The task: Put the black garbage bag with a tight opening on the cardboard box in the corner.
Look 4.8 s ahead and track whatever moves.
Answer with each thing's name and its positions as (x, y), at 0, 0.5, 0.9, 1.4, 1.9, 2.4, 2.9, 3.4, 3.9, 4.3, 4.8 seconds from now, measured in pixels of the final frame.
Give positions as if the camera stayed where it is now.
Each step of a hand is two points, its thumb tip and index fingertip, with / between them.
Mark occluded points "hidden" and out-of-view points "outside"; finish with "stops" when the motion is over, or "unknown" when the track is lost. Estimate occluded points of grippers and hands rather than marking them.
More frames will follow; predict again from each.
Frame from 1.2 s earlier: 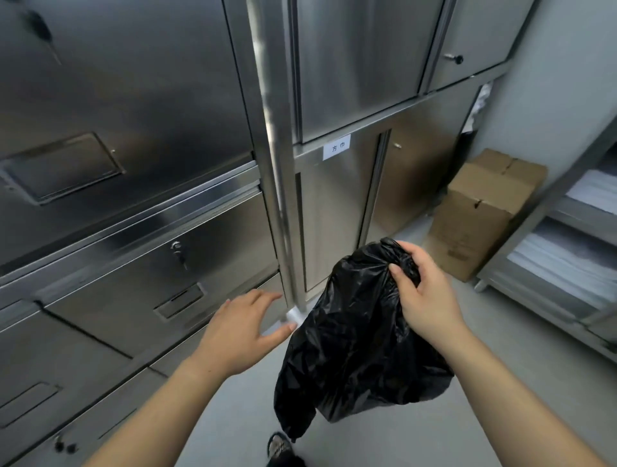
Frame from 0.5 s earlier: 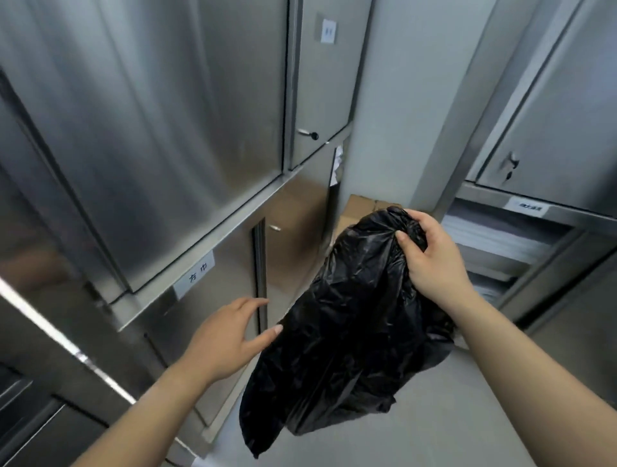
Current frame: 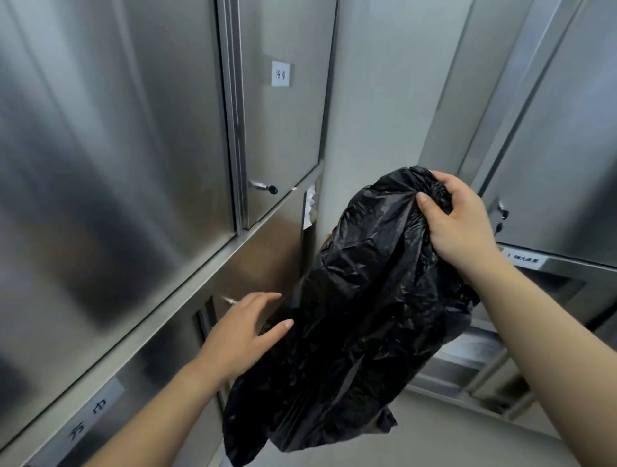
black garbage bag: (355, 313) (395, 246) (429, 228) (435, 206) (408, 133) (386, 89) (391, 84) (367, 135) (358, 178) (352, 199) (350, 196)
left hand: (293, 323)/(284, 292) (359, 235)/(353, 218) (382, 221)/(389, 218) (371, 167)/(379, 162) (369, 67)/(373, 64) (375, 13)/(376, 12) (383, 18)/(383, 18) (361, 97)/(362, 97) (347, 151)/(349, 149) (345, 187)/(341, 182) (340, 180)/(334, 175)
right hand: (418, 191)/(420, 172) (442, 151)/(445, 135) (481, 145)/(485, 130) (497, 132)/(502, 118) (474, 55)/(482, 35) (441, 17)/outside (428, 25)/(430, 6) (395, 93)/(396, 82) (373, 150)/(373, 143) (362, 184)/(364, 177) (358, 180)/(363, 172)

